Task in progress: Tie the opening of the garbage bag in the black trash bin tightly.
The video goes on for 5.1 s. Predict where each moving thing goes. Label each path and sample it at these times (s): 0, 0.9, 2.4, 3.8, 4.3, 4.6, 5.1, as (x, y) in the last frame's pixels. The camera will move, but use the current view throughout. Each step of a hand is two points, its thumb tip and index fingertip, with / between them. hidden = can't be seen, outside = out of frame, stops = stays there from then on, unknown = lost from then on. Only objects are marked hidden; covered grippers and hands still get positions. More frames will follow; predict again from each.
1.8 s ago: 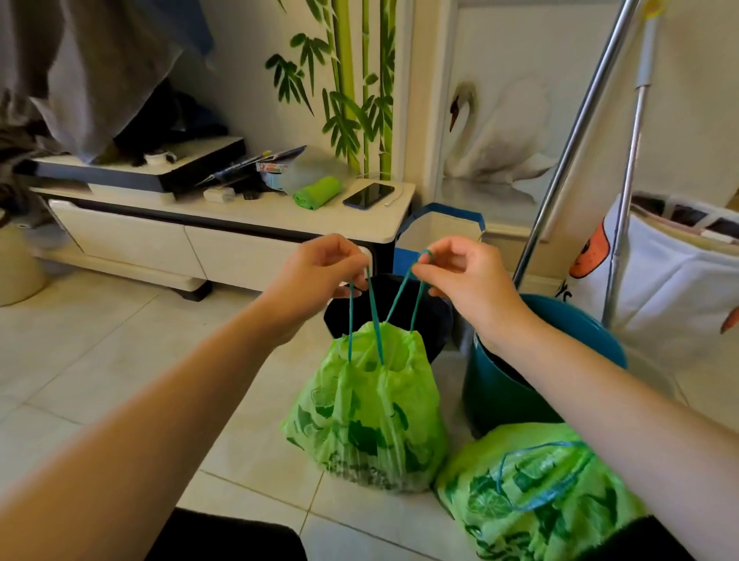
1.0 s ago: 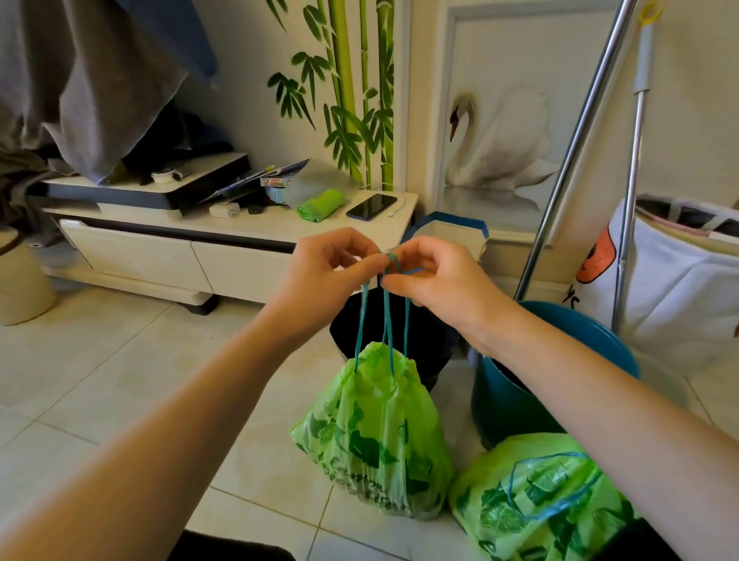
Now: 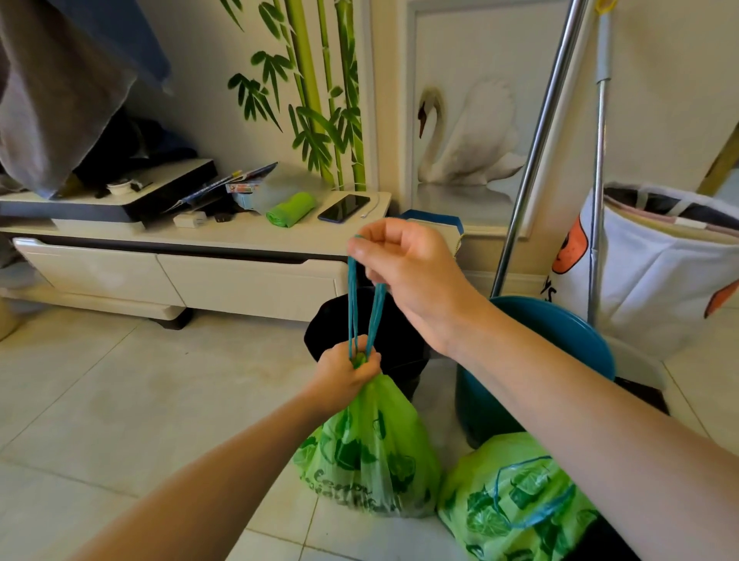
green drawstring garbage bag: (369, 445) (366, 454) (369, 477) (340, 467) stops
left hand: (379, 355)/(374, 368) (351, 363)/(350, 359) (399, 390)/(393, 410) (331, 388)/(336, 387) (316, 398)/(312, 391) (315, 379)/(310, 393) (326, 389)/(319, 398)
right hand: (347, 244)/(348, 249) (395, 242)/(389, 245) (348, 274)/(344, 275) (332, 389)/(330, 389) (327, 392)/(327, 398) (323, 386)/(325, 390) (328, 379)/(324, 387)

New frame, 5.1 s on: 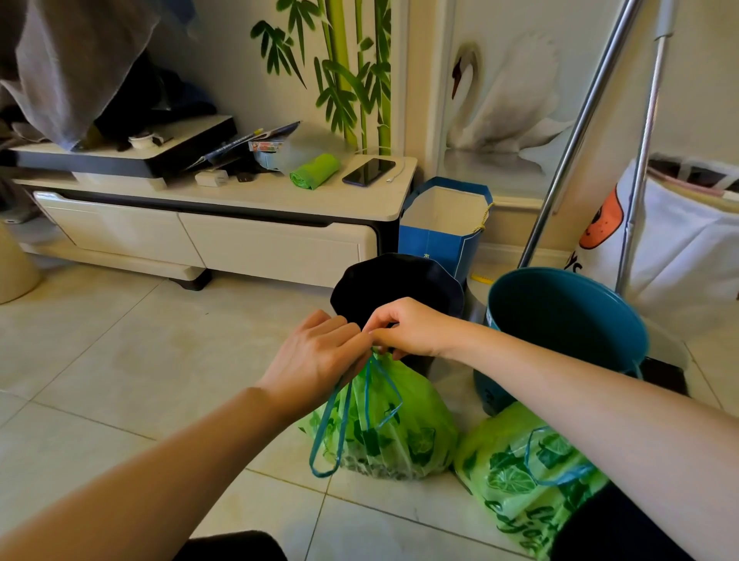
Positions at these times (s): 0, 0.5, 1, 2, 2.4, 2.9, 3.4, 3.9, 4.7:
green drawstring garbage bag: (381, 421) (382, 421) (382, 417) (381, 418) (378, 409) (391, 404) (403, 409) (428, 423) (429, 428)
green drawstring garbage bag: (527, 474) (527, 474) (527, 474) (527, 474) (527, 474) (527, 474) (527, 474) (603, 490) (615, 498)
left hand: (368, 343)/(360, 352) (373, 350)/(358, 361) (369, 352)/(360, 359) (330, 381)/(335, 375) (266, 257)/(261, 267) (417, 234)/(428, 240) (471, 246)/(472, 256) (523, 287)/(518, 293) (524, 297)/(521, 303)
right hand: (366, 335)/(362, 343) (397, 342)/(411, 340) (422, 241)/(425, 255) (447, 290)/(442, 291) (465, 267)/(464, 270) (439, 250)/(426, 221) (490, 276)/(480, 261) (654, 388)/(626, 387) (575, 422)/(559, 402)

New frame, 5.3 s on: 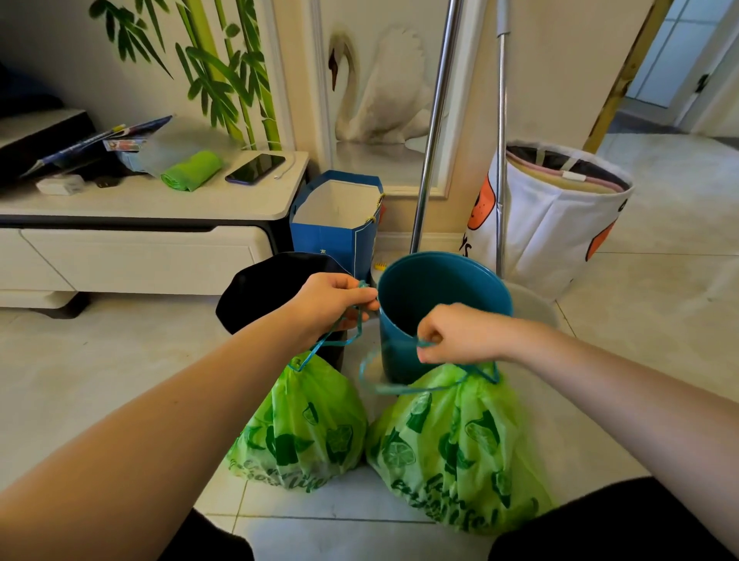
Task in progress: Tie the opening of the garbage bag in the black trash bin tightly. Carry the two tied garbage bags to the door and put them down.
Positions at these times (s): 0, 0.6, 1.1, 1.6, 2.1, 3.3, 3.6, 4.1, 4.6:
green drawstring garbage bag: (299, 426) (296, 353) (327, 230) hidden hidden hidden hidden hidden hidden
green drawstring garbage bag: (457, 449) (436, 368) (497, 283) hidden hidden hidden hidden hidden hidden
left hand: (376, 290)/(373, 298) (376, 248)/(368, 254) (364, 201)/(371, 205) outside unknown
right hand: (424, 353)/(444, 357) (383, 253)/(391, 260) (491, 224)/(514, 212) unknown

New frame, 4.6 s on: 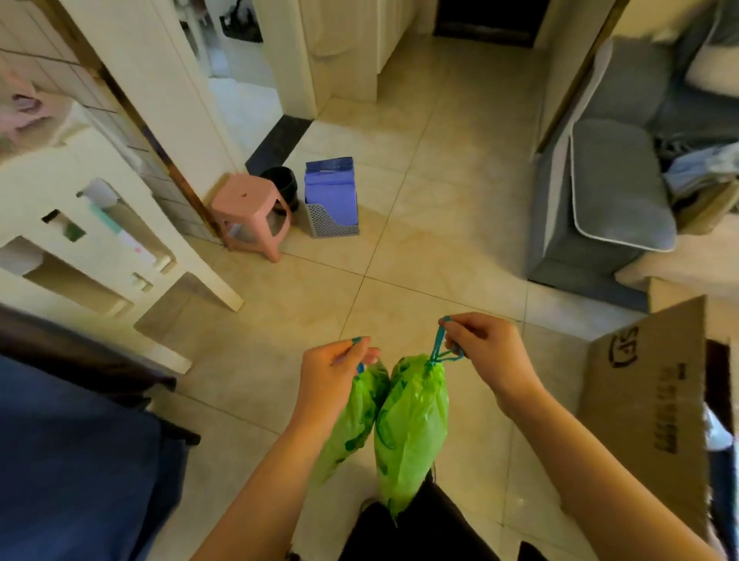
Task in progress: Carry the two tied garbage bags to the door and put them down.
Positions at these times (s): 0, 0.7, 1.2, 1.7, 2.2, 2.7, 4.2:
green drawstring garbage bag: (353, 414) (410, 165) (433, 71) (457, 22) outside outside outside
green drawstring garbage bag: (411, 428) (455, 170) (467, 76) (484, 27) outside outside outside
left hand: (367, 341)/(378, 345) (417, 123)/(426, 119) (446, 37)/(452, 32) outside outside outside outside
right hand: (448, 324)/(437, 324) (470, 108)/(464, 112) (485, 26)/(480, 29) outside outside outside outside

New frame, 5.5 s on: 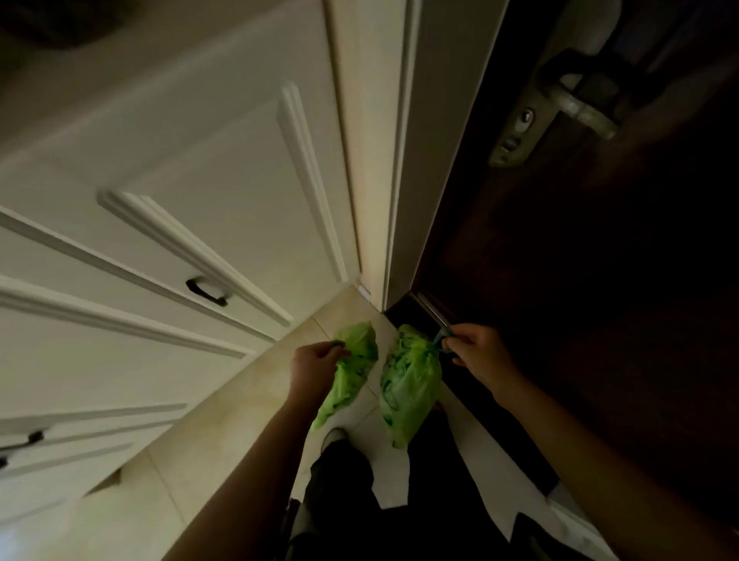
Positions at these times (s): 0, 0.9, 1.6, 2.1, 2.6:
green drawstring garbage bag: (349, 368) (362, 344) (356, 313) (354, 298) (352, 301)
green drawstring garbage bag: (410, 382) (422, 365) (396, 316) (395, 295) (390, 306)
left hand: (346, 351)/(348, 347) (342, 341)/(342, 338) (348, 290)/(345, 289) (345, 269)/(339, 267) (343, 285)/(338, 279)
right hand: (449, 343)/(442, 333) (461, 339)/(457, 334) (430, 267)/(426, 263) (427, 249)/(424, 242) (416, 265)/(412, 264)

